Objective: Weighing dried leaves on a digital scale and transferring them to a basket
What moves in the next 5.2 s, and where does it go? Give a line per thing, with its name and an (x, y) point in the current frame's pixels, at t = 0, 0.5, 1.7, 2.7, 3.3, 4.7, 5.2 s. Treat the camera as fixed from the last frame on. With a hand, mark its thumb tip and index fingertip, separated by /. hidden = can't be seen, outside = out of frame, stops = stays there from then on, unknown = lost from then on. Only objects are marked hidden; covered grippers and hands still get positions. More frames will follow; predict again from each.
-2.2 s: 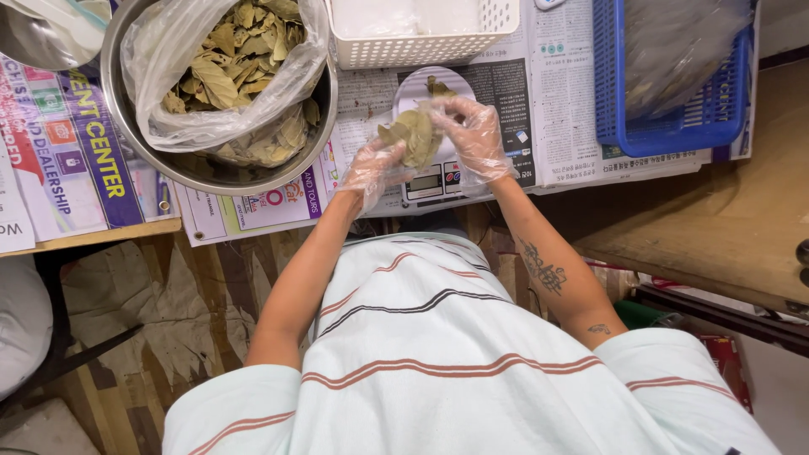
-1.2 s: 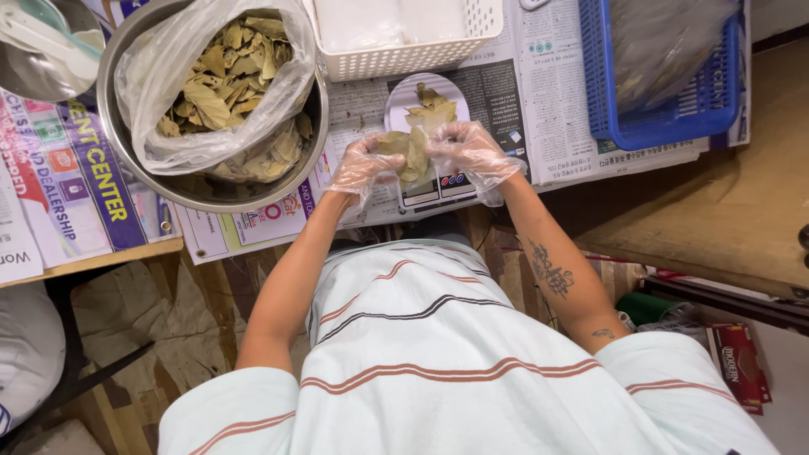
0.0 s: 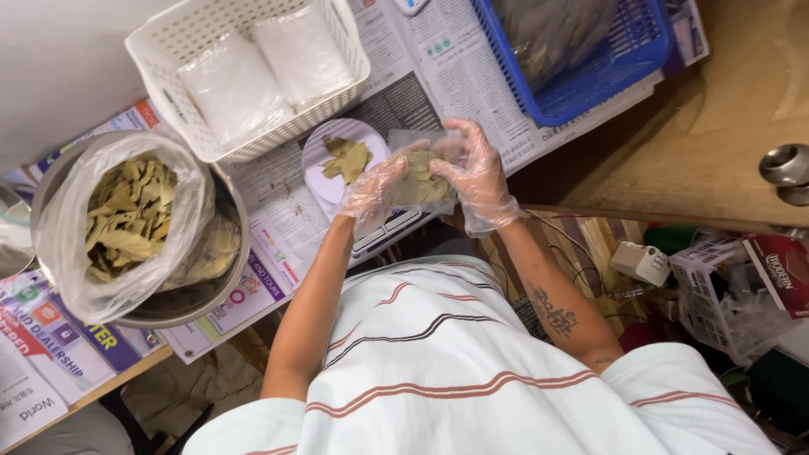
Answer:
small clear plastic bag of dried leaves: (421, 171) (506, 118) (493, 77) (525, 48) (515, 78) hidden hidden
left hand: (420, 153)/(430, 134) (485, 123)/(508, 113) (471, 62)/(473, 68) (565, 12)/outside (555, 29)/outside (384, 168)/(388, 185) (246, 232)/(266, 265)
right hand: (430, 164)/(448, 119) (461, 159)/(476, 112) (505, 78)/(528, 56) (491, 92)/(497, 86) (539, 61)/(543, 46) (396, 130)/(392, 131) (217, 150)/(198, 145)

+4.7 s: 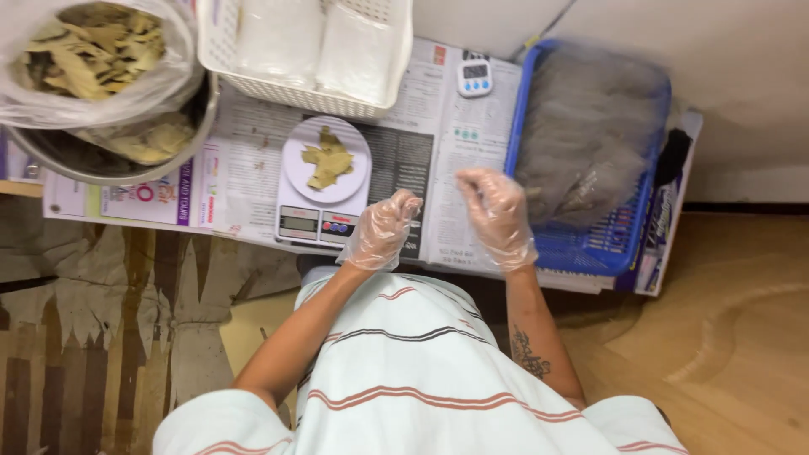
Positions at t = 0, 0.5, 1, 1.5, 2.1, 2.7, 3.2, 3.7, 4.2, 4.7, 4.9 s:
small clear plastic bag: hidden hidden (283, 42) (280, 32) (285, 41) (268, 63) (250, 94) (235, 128) (231, 178) (252, 180) (254, 180)
left hand: (421, 198)/(412, 214) (272, 155)/(263, 194) (225, 174)/(227, 208) (224, 158)/(222, 191) (237, 87)/(229, 80) (250, 67)/(243, 73) (218, 78)/(233, 79) (214, 179)/(194, 82) (242, 199)/(238, 135) (242, 206)/(256, 147) (243, 206)/(256, 145)
right hand: (460, 179)/(456, 177) (308, 78)/(298, 62) (306, 68)/(309, 65) (311, 49)/(299, 36) (281, 52)/(311, 57) (292, 58)/(295, 61) (277, 95)/(278, 93) (273, 130)/(284, 127) (281, 167)/(288, 172) (313, 179)/(330, 135) (328, 172)/(331, 148)

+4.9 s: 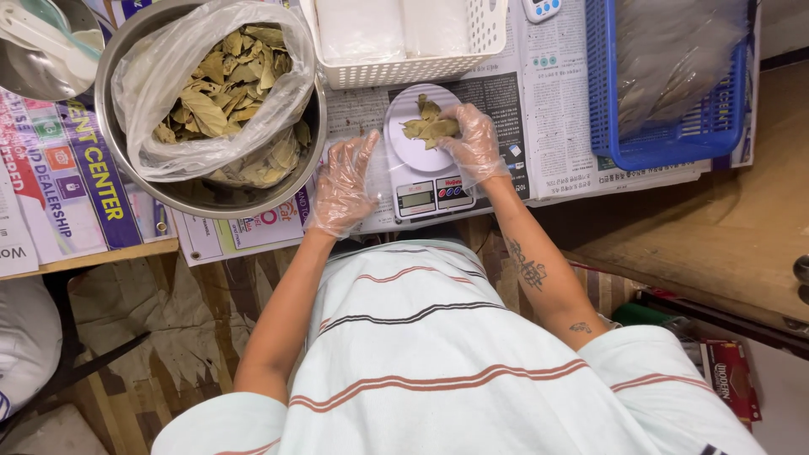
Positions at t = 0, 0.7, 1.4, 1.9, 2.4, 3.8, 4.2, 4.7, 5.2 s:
small clear plastic bag: (379, 171) (383, 162) (383, 160) (385, 160) (377, 160) (387, 152) (399, 149) (401, 148) (399, 156)
small bunch of dried bay leaves: (430, 124) (429, 129) (429, 120) (429, 120) (429, 120) (439, 124) (422, 129) (404, 143) (400, 155)
left hand: (372, 200)/(374, 134) (380, 188)/(378, 125) (383, 176)/(376, 121) (382, 181)/(377, 122) (372, 186)/(366, 121) (391, 154)/(379, 110) (405, 162)/(385, 105) (389, 180)/(388, 109) (397, 163)/(398, 110)
right hand: (437, 141)/(439, 116) (428, 146)/(441, 133) (442, 121)/(446, 107) (469, 215)/(450, 194) (453, 184)/(440, 181) (439, 129)/(434, 115) (417, 140)/(414, 134) (405, 137)/(412, 121) (399, 145)/(402, 140)

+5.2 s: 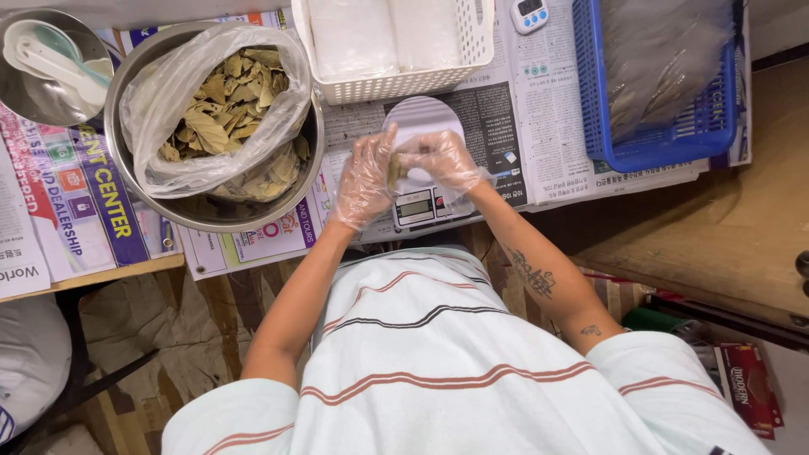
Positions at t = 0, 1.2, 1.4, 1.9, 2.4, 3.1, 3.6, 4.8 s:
small clear plastic bag: (394, 167) (384, 166) (393, 166) (409, 149) (411, 162) (417, 166) (404, 160) (402, 174)
left hand: (393, 174)/(391, 123) (377, 190)/(374, 123) (397, 186)/(384, 125) (411, 151)/(359, 108) (402, 165)/(396, 149) (415, 176)/(407, 153) (414, 185)/(404, 152) (380, 152)/(406, 149)
right hand: (393, 157)/(396, 152) (420, 155)/(420, 148) (410, 159)/(403, 152) (428, 152)/(420, 124) (411, 149)/(419, 142) (415, 182)/(414, 165) (407, 155)/(414, 143) (403, 167)/(402, 155)

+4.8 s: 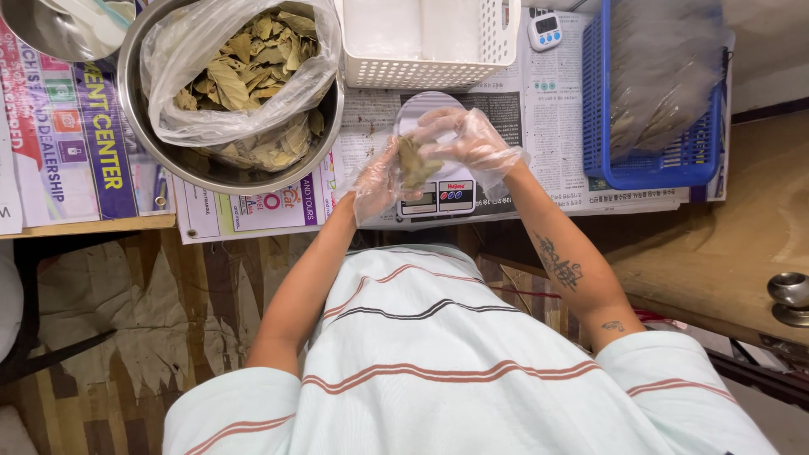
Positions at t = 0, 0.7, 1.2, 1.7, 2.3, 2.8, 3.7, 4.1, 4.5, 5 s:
small clear plastic bag: (415, 161) (420, 155) (408, 165) (415, 149) (381, 148) (354, 176) (307, 172) (311, 160) (336, 151) (352, 153)
small bunch of dried bay leaves: hidden hidden hidden hidden hidden hidden (273, 53) (326, 60) (431, 130) (437, 130)
left hand: (395, 138)/(419, 139) (413, 154)/(417, 137) (402, 157)/(403, 138) (411, 169)/(411, 137) (391, 157)/(389, 142) (349, 178)/(346, 166) (306, 186)/(297, 174) (310, 175)/(308, 162) (337, 154)/(330, 146) (351, 159)/(343, 151)
right hand: (420, 149)/(419, 139) (428, 135)/(440, 128) (415, 153)/(408, 135) (415, 138)/(429, 134) (385, 158)/(392, 143) (324, 85)/(316, 74) (277, 55)/(271, 55) (330, 60)/(334, 57) (431, 136)/(440, 133) (453, 154)/(461, 138)

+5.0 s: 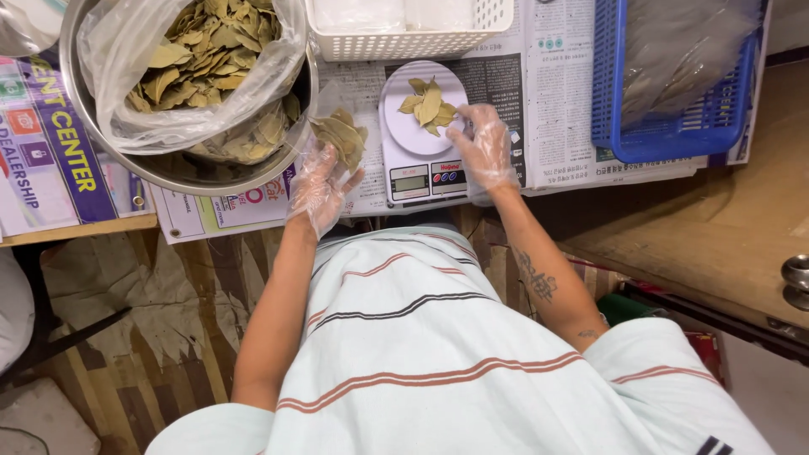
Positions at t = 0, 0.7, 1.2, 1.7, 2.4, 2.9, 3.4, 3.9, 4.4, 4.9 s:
small clear plastic bag: (338, 134) (355, 134) (356, 138) (360, 142) (375, 140) (382, 142) (396, 143) (398, 147) (378, 143) (394, 148)
small bunch of dried bay leaves: (427, 105) (427, 105) (427, 105) (427, 105) (427, 104) (429, 110) (392, 131) (389, 137) (374, 138) (391, 145)
left hand: (336, 143)/(328, 131) (349, 142)/(342, 132) (349, 147)/(344, 136) (354, 152)/(350, 141) (365, 152)/(361, 138) (369, 151)/(371, 139) (395, 157)/(392, 141) (401, 157)/(401, 142) (332, 121)/(382, 121) (357, 122)/(405, 117)
right hand: (449, 128)/(456, 109) (450, 198)/(436, 181) (448, 197)/(439, 181) (446, 117)/(439, 108) (440, 92)/(435, 90) (449, 98)/(445, 92) (403, 117)/(418, 109) (398, 127)/(412, 116) (385, 150)/(381, 123) (404, 158)/(410, 145)

